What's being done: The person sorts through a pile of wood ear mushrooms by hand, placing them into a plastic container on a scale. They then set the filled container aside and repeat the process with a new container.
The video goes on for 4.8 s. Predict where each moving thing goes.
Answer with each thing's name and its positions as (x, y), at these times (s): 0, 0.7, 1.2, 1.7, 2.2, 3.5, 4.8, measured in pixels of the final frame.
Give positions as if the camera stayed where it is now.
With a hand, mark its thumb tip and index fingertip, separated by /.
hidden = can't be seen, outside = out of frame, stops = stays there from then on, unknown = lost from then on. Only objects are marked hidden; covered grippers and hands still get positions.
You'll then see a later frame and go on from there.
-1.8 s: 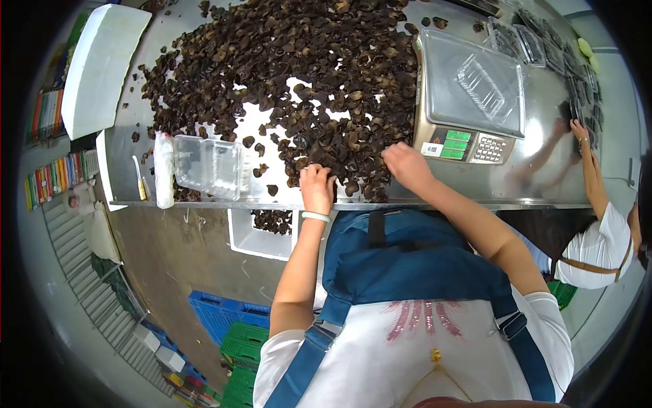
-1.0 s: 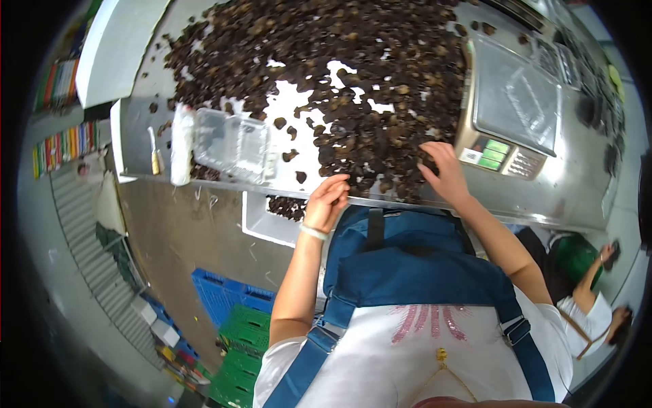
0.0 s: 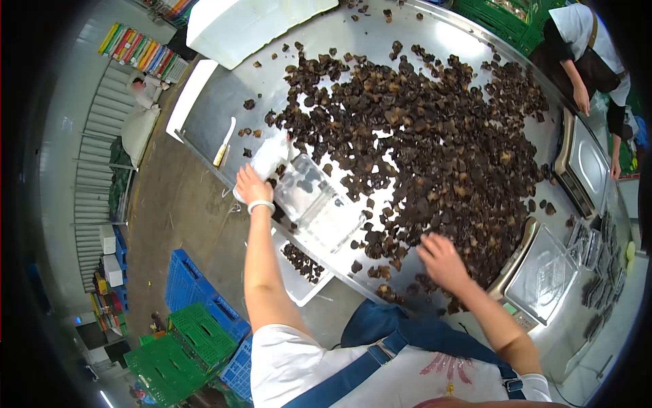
white plastic bag: (267, 160) (267, 242) (415, 353) (437, 359) hidden hidden hidden
left hand: (263, 182)/(247, 164) (270, 267)/(272, 251) (390, 372)/(394, 361) (365, 356)/(372, 349) (371, 357)/(374, 348) (405, 170)/(406, 143) (429, 168)/(436, 138)
right hand: (429, 264)/(421, 248) (377, 317)/(372, 299) (428, 373)/(427, 346) (438, 364)/(439, 351) (448, 325)/(450, 322) (435, 202)/(435, 182) (446, 185)/(457, 164)

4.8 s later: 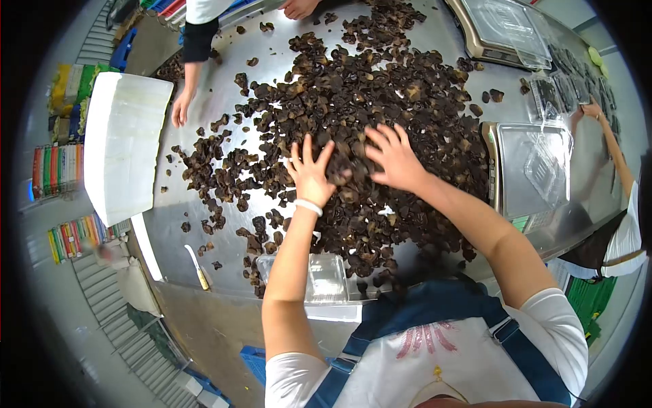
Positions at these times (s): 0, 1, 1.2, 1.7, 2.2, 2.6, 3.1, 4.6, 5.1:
handful of wood ear mushrooms: hidden (387, 208) (401, 210) (504, 170) (509, 166) stops
left hand: (347, 174)/(331, 144) (392, 231)/(397, 196) (429, 241)/(423, 201) (547, 208)/(550, 172) (543, 172)/(549, 151) (531, 160)/(528, 147) (445, 207)/(444, 200) (510, 257)/(504, 231) (475, 260)/(474, 247)
right hand: (374, 176)/(368, 150) (414, 229)/(409, 197) (435, 240)/(430, 206) (549, 205)/(553, 176) (570, 188)/(576, 169) (568, 189)/(574, 174) (613, 182)/(610, 172) (513, 267)/(510, 257) (506, 282)/(503, 278)

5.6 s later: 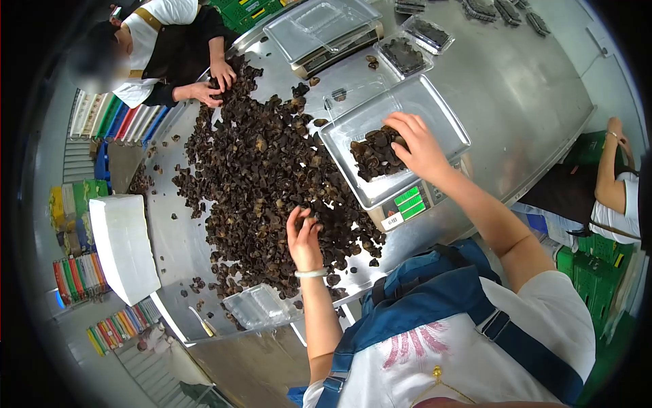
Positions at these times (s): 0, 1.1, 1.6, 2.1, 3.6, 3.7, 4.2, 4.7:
clear plastic clamshell container: (379, 152) (381, 152) (383, 155) (461, 83) (528, 82) stops
handful of wood ear mushrooms: (377, 154) (377, 154) (382, 151) (462, 83) hidden hidden hidden hidden
left hand: (304, 220)/(297, 207) (327, 114)/(338, 114) (356, 187)/(350, 181) (262, 273)/(249, 272) (302, 235)/(295, 234) (296, 233)/(292, 234) (282, 234)/(291, 227) (258, 231)/(256, 229)
right hand: (395, 140)/(389, 122) (439, 155)/(435, 149) (418, 165)/(417, 158) (486, 120)/(483, 115) (278, 189)/(274, 184) (285, 208)/(282, 208) (296, 243)/(290, 235) (270, 222)/(260, 219)

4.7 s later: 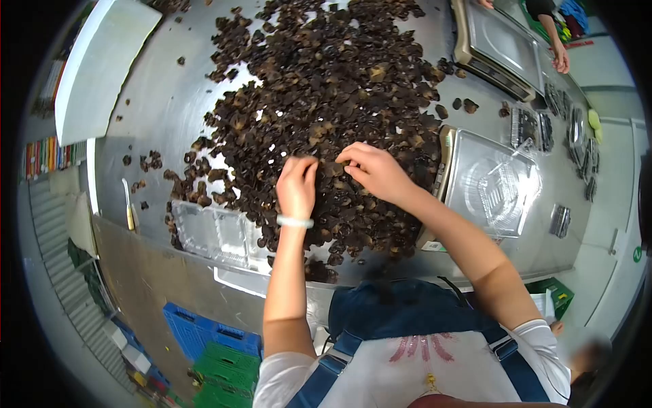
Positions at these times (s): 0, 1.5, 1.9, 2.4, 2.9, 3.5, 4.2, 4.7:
handful of wood ear mushrooms: hidden hidden hidden hidden hidden hidden (356, 218) (519, 211)
left hand: (315, 164)/(313, 161) (312, 242)/(277, 235) (284, 167)/(269, 153) (315, 186)/(306, 169) (297, 170)/(279, 140) (322, 228)/(310, 200) (352, 233)/(351, 198) (510, 225)/(535, 199)
right hand: (349, 170)/(339, 157) (391, 256)/(380, 238) (334, 185)/(317, 169) (322, 187)/(310, 163) (326, 162)/(308, 129) (363, 226)/(353, 202) (360, 235)/(364, 202) (510, 224)/(530, 204)

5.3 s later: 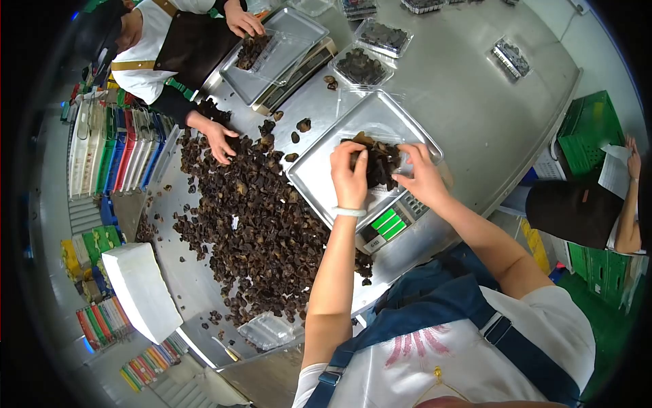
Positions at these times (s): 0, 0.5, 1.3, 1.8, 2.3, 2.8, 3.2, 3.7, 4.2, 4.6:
clear plastic clamshell container: (373, 161) (373, 161) (373, 161) (373, 161) (356, 167) (356, 169) (362, 166) (377, 157) (493, 74) (493, 74)
clear plastic clamshell container: hidden hidden hidden hidden hidden hidden hidden hidden (268, 329) (253, 335)
handful of wood ear mushrooms: (375, 161) (360, 166) (360, 166) (360, 166) (356, 171) (350, 173) (353, 171) (352, 185) hidden hidden
left hand: (363, 153)/(360, 149) (270, 219)/(270, 210) (313, 261)/(306, 248) (278, 256)/(273, 253) (355, 191)/(334, 173) (299, 158)/(299, 154) (328, 187)/(312, 175) (336, 218)/(327, 209) (291, 323)/(286, 324) (270, 332)/(271, 338)
right hand: (398, 175)/(400, 147) (404, 166)/(399, 150) (352, 178)/(346, 164) (416, 171)/(418, 156) (391, 178)/(392, 149) (383, 183)/(375, 161) (405, 170)/(404, 163) (394, 191)/(390, 179) (454, 124)/(446, 118) (340, 272)/(333, 266)

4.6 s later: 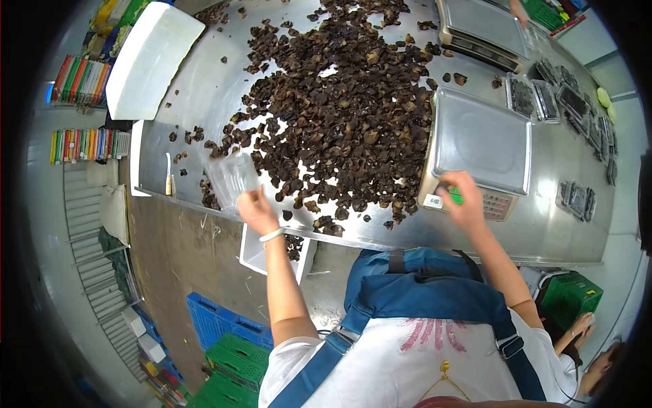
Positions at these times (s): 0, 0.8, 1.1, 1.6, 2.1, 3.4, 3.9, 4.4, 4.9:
clear plastic clamshell container: (233, 178) (477, 147) stops
handful of wood ear mushrooms: hidden hidden hidden hidden hidden hidden hidden (354, 160) (481, 141)
left hand: (266, 189)/(261, 196) (262, 191)/(251, 176) (353, 194)/(338, 167) (324, 109)/(315, 95) (327, 156)/(319, 138) (337, 167)/(329, 146) (324, 185)/(318, 140) (353, 176)/(348, 146) (464, 150)/(488, 123)
right hand: (441, 191)/(441, 180) (407, 184)/(407, 156) (364, 193)/(347, 164) (340, 112)/(339, 93) (384, 132)/(379, 123) (337, 160)/(332, 143) (358, 174)/(351, 141) (360, 173)/(366, 144) (478, 160)/(492, 134)

